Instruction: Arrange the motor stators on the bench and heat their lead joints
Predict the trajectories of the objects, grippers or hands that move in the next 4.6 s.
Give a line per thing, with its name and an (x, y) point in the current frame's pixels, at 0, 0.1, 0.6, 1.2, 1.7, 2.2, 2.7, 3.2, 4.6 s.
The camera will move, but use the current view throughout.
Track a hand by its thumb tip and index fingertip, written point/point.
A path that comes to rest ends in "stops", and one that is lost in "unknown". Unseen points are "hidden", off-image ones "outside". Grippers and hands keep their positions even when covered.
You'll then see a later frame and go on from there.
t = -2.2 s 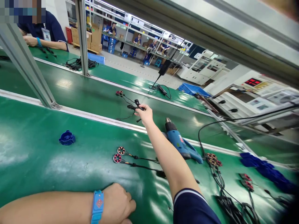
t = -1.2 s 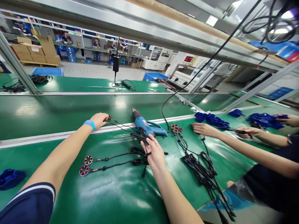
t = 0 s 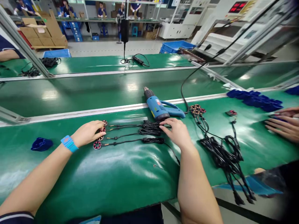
red motor stator with black cable: (97, 145) (97, 145) (97, 147) (97, 152) (93, 156) stops
copper motor stator with black cable: (100, 138) (100, 138) (100, 138) (100, 138) (100, 138) (99, 138) (99, 145) (98, 149) (98, 149)
red motor stator with black cable: (103, 129) (103, 130) (102, 130) (102, 130) (102, 130) (102, 130) (102, 130) (103, 131) (101, 142)
left hand: (105, 132)/(101, 132) (103, 135)/(100, 134) (98, 152)/(96, 148) (100, 155)/(97, 149) (99, 151)/(94, 137) (100, 141)/(99, 140) (102, 149)/(100, 144) (103, 139)/(103, 134) (106, 132)/(103, 120)
right hand: (160, 126)/(159, 125) (156, 130)/(156, 127) (108, 147)/(104, 144) (105, 147)/(104, 150) (113, 144)/(107, 137) (106, 145)/(102, 135) (108, 140)/(102, 137) (113, 133)/(107, 129) (112, 133)/(108, 121)

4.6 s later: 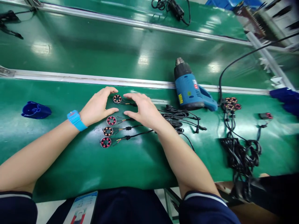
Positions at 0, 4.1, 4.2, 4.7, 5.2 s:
copper motor stator with black cable: hidden hidden hidden (70, 50) (88, 53)
copper and red motor stator with black cable: hidden hidden hidden (78, 47) (91, 50)
right hand: (126, 112)/(123, 97) (139, 169)/(136, 163) (148, 163)/(145, 153) (142, 64)/(123, 78) (134, 89)/(135, 79)

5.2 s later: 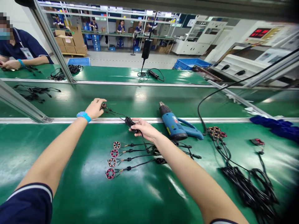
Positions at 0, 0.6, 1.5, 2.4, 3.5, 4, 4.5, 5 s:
copper motor stator with black cable: (102, 106) (113, 109) (118, 133) (118, 136) (116, 137) stops
copper and red motor stator with black cable: (104, 105) (116, 108) (120, 128) (120, 127) (121, 126) (119, 129) stops
left hand: (104, 112)/(108, 104) (111, 114)/(113, 109) (118, 136)/(118, 130) (118, 140)/(119, 132) (120, 129)/(125, 120) (122, 133)/(121, 130) (122, 134)/(120, 132) (117, 140)/(117, 134)
right hand: (131, 127)/(132, 120) (153, 134)/(149, 124) (175, 148)/(177, 138) (125, 136)/(124, 137) (125, 133)/(125, 131) (129, 134)/(126, 125) (126, 134)/(126, 125) (132, 132)/(130, 122)

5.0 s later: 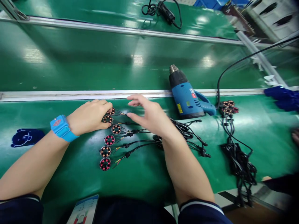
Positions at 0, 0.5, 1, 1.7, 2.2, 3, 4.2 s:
left hand: (111, 123)/(109, 114) (110, 134)/(115, 133) (108, 137)/(112, 136) (113, 123)/(110, 120) (113, 120)/(110, 122) (111, 117)/(108, 120) (113, 118)/(108, 120)
right hand: (131, 114)/(128, 99) (199, 111)/(195, 99) (198, 110)/(194, 101) (193, 110)/(192, 98) (195, 112)/(193, 95) (132, 122)/(131, 120) (217, 103)/(211, 97)

